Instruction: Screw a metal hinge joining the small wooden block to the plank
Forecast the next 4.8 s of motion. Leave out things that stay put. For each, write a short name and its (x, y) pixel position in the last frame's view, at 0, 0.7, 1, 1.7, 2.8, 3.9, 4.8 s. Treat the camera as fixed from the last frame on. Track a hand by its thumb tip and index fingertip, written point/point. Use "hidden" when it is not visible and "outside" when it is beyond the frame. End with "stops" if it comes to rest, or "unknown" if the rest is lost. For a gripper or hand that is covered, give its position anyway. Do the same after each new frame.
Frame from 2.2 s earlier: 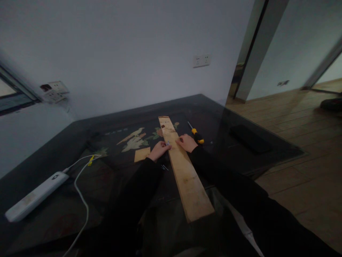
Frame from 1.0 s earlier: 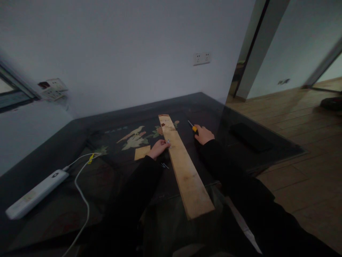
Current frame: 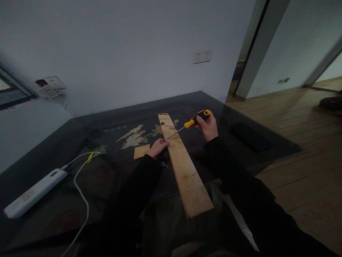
yellow and black screwdriver: (189, 124) (180, 120) (170, 117) (172, 118) (173, 119) (168, 121) (169, 122)
right hand: (197, 117)/(201, 114) (182, 112)/(186, 105) (170, 110)/(163, 100) (171, 108)/(170, 105) (166, 100)/(174, 99) (160, 109)/(170, 106) (169, 109)/(166, 107)

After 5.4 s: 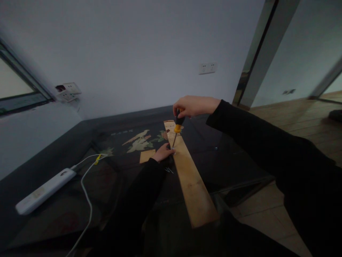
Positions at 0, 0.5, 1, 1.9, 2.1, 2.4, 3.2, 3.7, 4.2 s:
right hand: (178, 118)/(176, 116) (177, 119)/(174, 116) (175, 118)/(175, 114) (170, 113)/(178, 113) (173, 119)/(174, 115) (169, 114)/(175, 115) stops

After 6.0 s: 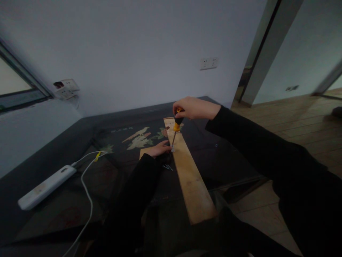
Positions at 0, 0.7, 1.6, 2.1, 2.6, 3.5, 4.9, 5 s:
yellow and black screwdriver: (176, 127) (177, 127) (175, 127) (189, 119) (199, 129) stops
small silver screw: (165, 167) (165, 167) (165, 167) (165, 167) (165, 167) (165, 168) (172, 144) (172, 144)
right hand: (176, 117)/(175, 116) (176, 117)/(175, 116) (171, 115)/(174, 111) (194, 105)/(196, 105) (209, 122)/(210, 124) stops

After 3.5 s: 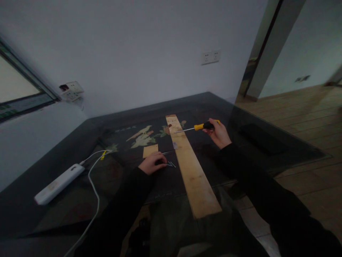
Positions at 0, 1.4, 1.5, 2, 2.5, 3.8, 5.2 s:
yellow and black screwdriver: (199, 127) (200, 126) (199, 127) (200, 126) (203, 124) (182, 125) (179, 125)
small silver screw: (168, 165) (174, 141) (174, 141) (177, 144) (178, 146) (177, 145) (176, 147)
left hand: (167, 164)/(166, 164) (173, 143)/(174, 141) (174, 143)/(174, 141) (176, 144)/(177, 145) (178, 146)/(178, 146) (177, 146)/(177, 142) (175, 147)/(173, 144)
right hand: (209, 119)/(210, 122) (210, 118)/(211, 121) (209, 118)/(210, 120) (210, 117)/(211, 120) (215, 115)/(213, 117) (177, 113)/(177, 107) (174, 113)/(175, 113)

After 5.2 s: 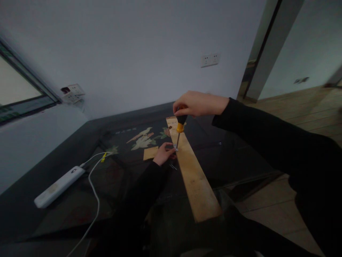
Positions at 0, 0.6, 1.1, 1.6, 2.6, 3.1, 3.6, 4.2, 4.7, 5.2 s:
right hand: (175, 116)/(175, 116) (174, 114)/(177, 113) (175, 115)/(174, 116) (178, 115)/(174, 116) (171, 115)/(176, 111) (170, 110)/(180, 108) (171, 112)/(179, 111) (172, 112)/(181, 112) (178, 119)/(178, 117) (181, 120)/(176, 118)

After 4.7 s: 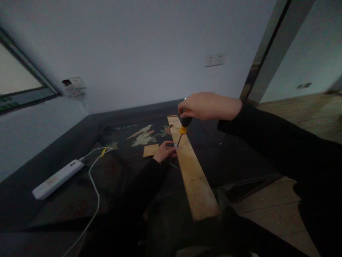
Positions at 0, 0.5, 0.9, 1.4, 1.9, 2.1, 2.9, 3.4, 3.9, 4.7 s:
right hand: (181, 116)/(181, 115) (184, 118)/(179, 116) (178, 115)/(183, 111) (172, 109)/(183, 109) (174, 111)/(180, 110) (171, 113)/(181, 108) (179, 119)/(177, 114) (173, 116)/(180, 111) (171, 113)/(181, 111) (174, 117)/(178, 112)

